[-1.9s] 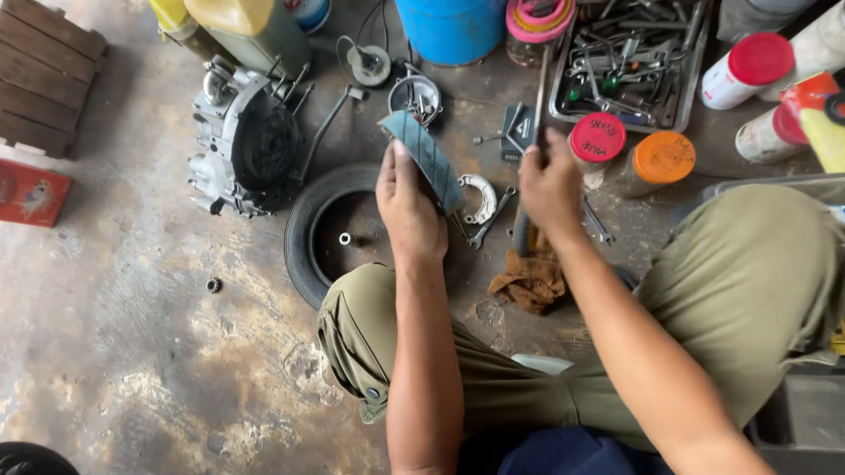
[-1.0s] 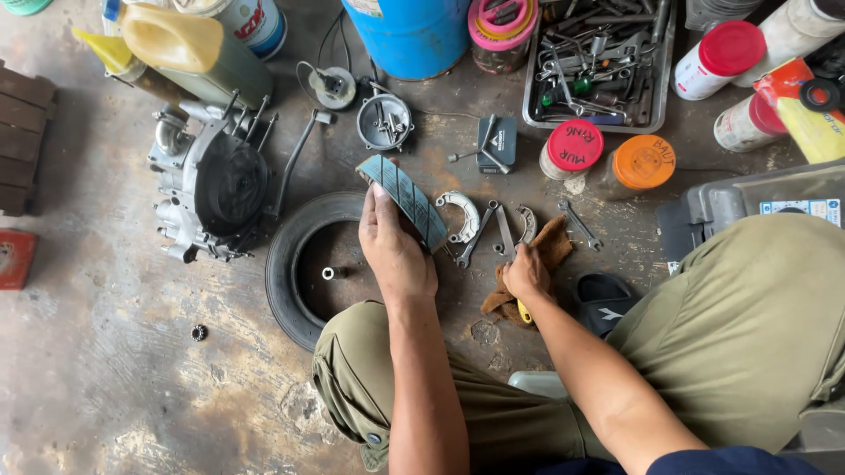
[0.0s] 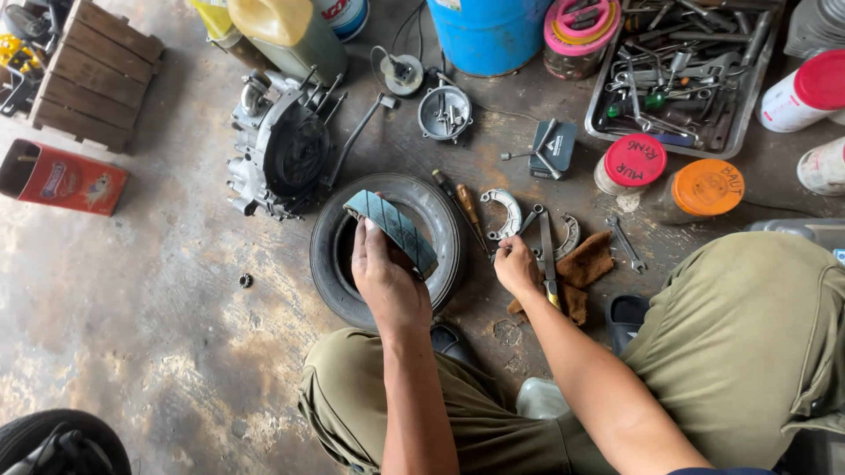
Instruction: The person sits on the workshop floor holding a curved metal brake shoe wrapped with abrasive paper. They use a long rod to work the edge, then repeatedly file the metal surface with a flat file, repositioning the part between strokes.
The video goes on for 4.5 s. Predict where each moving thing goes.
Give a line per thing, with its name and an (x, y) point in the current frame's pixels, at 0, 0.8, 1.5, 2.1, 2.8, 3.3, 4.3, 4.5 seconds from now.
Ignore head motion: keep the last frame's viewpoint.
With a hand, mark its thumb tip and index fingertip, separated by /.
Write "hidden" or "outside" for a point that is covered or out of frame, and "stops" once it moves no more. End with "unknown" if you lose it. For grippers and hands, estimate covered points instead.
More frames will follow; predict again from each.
curved brake shoe with blue-green grooved surface: (393, 230) (276, 269) (378, 162) (395, 144) (371, 157) (400, 158) (504, 175) (509, 177)
long screwdriver with black-yellow handle: (459, 208) (459, 208) (459, 208) (459, 208) (459, 208) (458, 217) (630, 155) (653, 160)
left hand: (372, 224)/(375, 204) (254, 266)/(263, 236) (356, 151)/(362, 137) (377, 129)/(387, 119) (352, 146)/(363, 138) (384, 149)/(395, 146) (487, 166)/(513, 148) (495, 170)/(517, 148)
right hand: (504, 250)/(500, 247) (390, 260)/(391, 253) (471, 252)/(475, 247) (490, 237)/(490, 230) (482, 238)/(476, 232) (493, 240)/(499, 235) (560, 215)/(573, 192) (556, 227)/(562, 207)

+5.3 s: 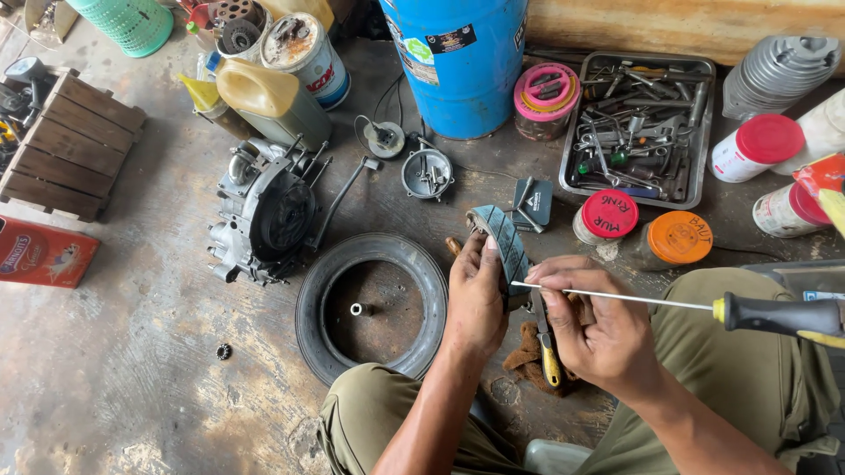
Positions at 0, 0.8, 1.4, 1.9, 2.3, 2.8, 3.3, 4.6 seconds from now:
curved brake shoe with blue-green grooved surface: (502, 245) (505, 246) (500, 241) (494, 244) (487, 240) (481, 238) (477, 239) (508, 244)
left hand: (493, 242)/(510, 229) (499, 243)/(509, 225) (494, 244)/(485, 219) (490, 246)/(492, 225) (479, 243)/(488, 225) (477, 244)/(467, 220) (470, 248)/(448, 226) (504, 250)/(505, 215)
right hand: (544, 296)/(549, 280) (550, 286)/(563, 272) (543, 290)/(550, 276) (541, 292)/(553, 286) (529, 308)/(536, 306) (529, 287)/(542, 292) (610, 256)/(622, 265) (545, 302)/(555, 293)

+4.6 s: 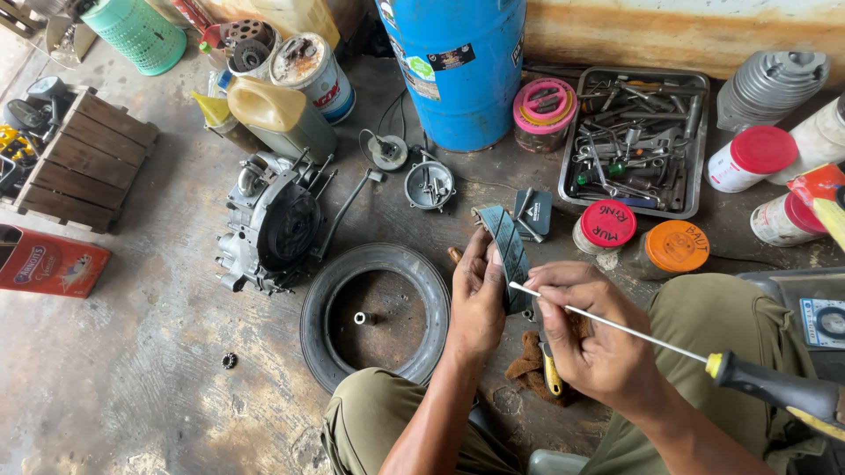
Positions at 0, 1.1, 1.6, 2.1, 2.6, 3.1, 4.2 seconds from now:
curved brake shoe with blue-green grooved surface: (504, 251) (514, 266) (523, 279) (530, 289) stops
long screwdriver with black-yellow handle: (687, 354) (747, 306) (737, 293) (727, 254) (721, 272) (727, 277) (714, 295)
left hand: (500, 256)/(501, 222) (509, 264)/(520, 225) (516, 275)/(541, 244) (524, 283)/(544, 259) (526, 282)/(545, 256) (526, 282)/(542, 253) (525, 277)/(542, 249)
right hand: (539, 305)/(547, 297) (622, 261)/(645, 253) (591, 289)/(603, 270) (598, 286)/(608, 271) (576, 305)/(589, 288) (575, 304)/(588, 286) (561, 311)/(575, 297)

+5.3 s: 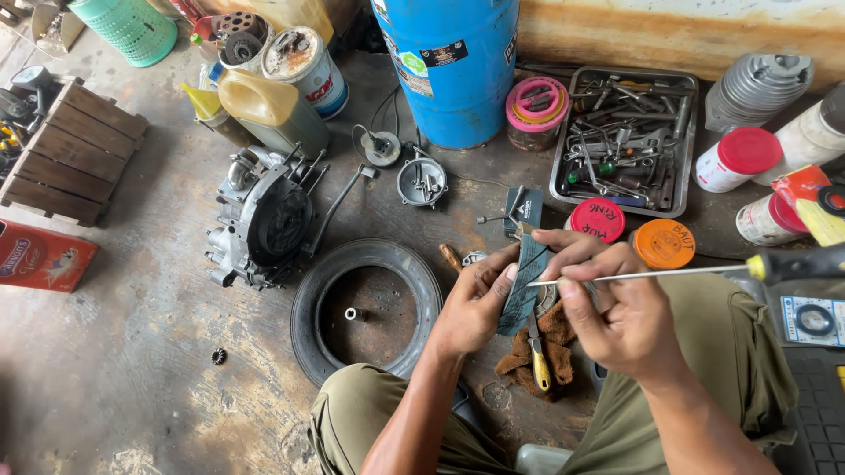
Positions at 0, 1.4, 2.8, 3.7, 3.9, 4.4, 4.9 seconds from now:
curved brake shoe with blue-green grooved surface: (526, 282) (555, 281) (822, 369) (810, 360) (815, 362) (813, 358) (814, 351)
long screwdriver with black-yellow handle: (706, 269) (763, 278) outside outside outside outside outside
left hand: (519, 269)/(536, 243) (547, 270)/(562, 242) (828, 353)/outside (812, 346)/(842, 330) (822, 349)/outside (816, 344)/outside (817, 340)/outside
right hand: (560, 294)/(575, 278) (591, 295)/(612, 280) outside outside outside outside outside

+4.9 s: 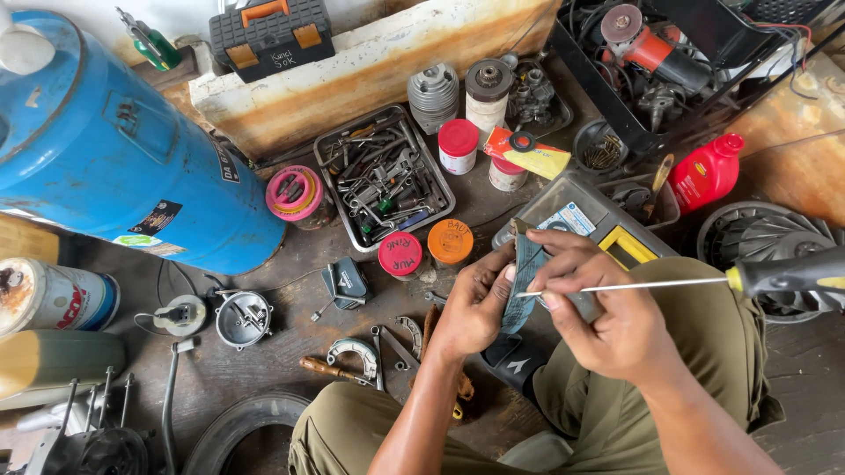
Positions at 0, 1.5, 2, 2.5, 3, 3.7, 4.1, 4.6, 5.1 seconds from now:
curved brake shoe with blue-green grooved surface: (523, 278) (506, 266) (504, 268) (503, 266) (503, 268) (502, 269) (500, 268) (497, 266) (494, 274)
long screwdriver with black-yellow handle: (693, 281) (700, 357) (697, 354) (694, 354) (694, 356) (690, 353) (692, 340) (680, 348) (678, 311)
left hand: (515, 273)/(531, 243) (505, 267)/(507, 236) (503, 268)/(507, 240) (500, 267)/(506, 246) (501, 270)/(503, 247) (498, 268)/(502, 257) (498, 269)/(502, 250) (493, 266)/(496, 249) (493, 273)/(503, 237)
right hand: (545, 300)/(560, 292) (541, 295)/(567, 291) (546, 286)/(565, 286) (540, 291)/(565, 293) (539, 293)/(565, 295) (537, 294)/(565, 295) (541, 280)/(563, 281) (533, 284)/(557, 289) (552, 297)/(569, 289)

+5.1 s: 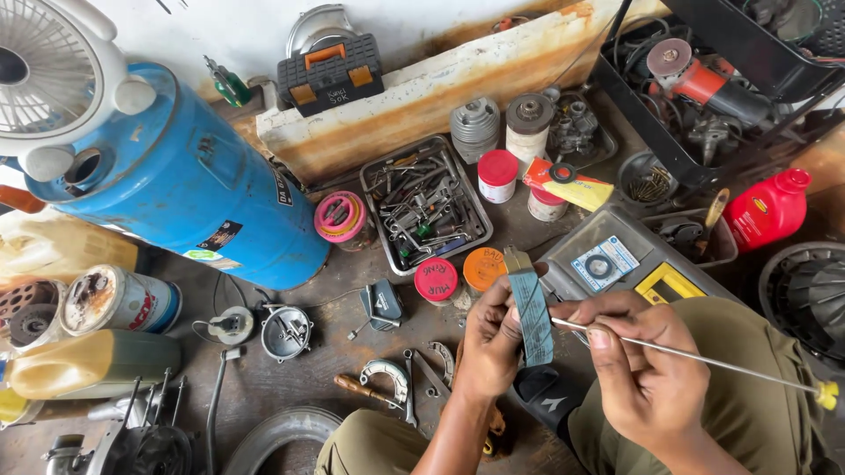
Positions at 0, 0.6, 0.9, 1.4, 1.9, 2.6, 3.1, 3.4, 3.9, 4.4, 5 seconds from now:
curved brake shoe with blue-green grooved surface: (529, 309) (528, 303) (528, 302) (526, 302) (520, 320) (516, 297) (519, 293) (518, 292) (518, 295) (524, 303) (521, 304)
long screwdriver with black-yellow handle: (726, 365) (713, 386) (715, 390) (709, 372) (757, 349) (725, 376) (718, 371) (714, 370) (713, 370) (709, 363) (706, 361)
left hand: (529, 308)/(540, 271) (524, 307)/(532, 267) (525, 307)/(529, 270) (518, 308)/(522, 272) (517, 323)/(536, 284) (520, 322)/(536, 296) (518, 323)/(533, 282) (516, 312)/(525, 262) (505, 321)/(527, 267) (510, 304)/(521, 257) (507, 300)/(508, 256)
right hand: (588, 338)/(607, 332) (550, 333)/(571, 334) (553, 325)/(581, 332) (547, 330)/(570, 336) (627, 308)/(651, 302) (579, 336)/(585, 323) (578, 330)/(592, 320) (577, 330)/(593, 319) (575, 325)/(590, 311) (564, 326)/(586, 319) (556, 320)/(580, 318)

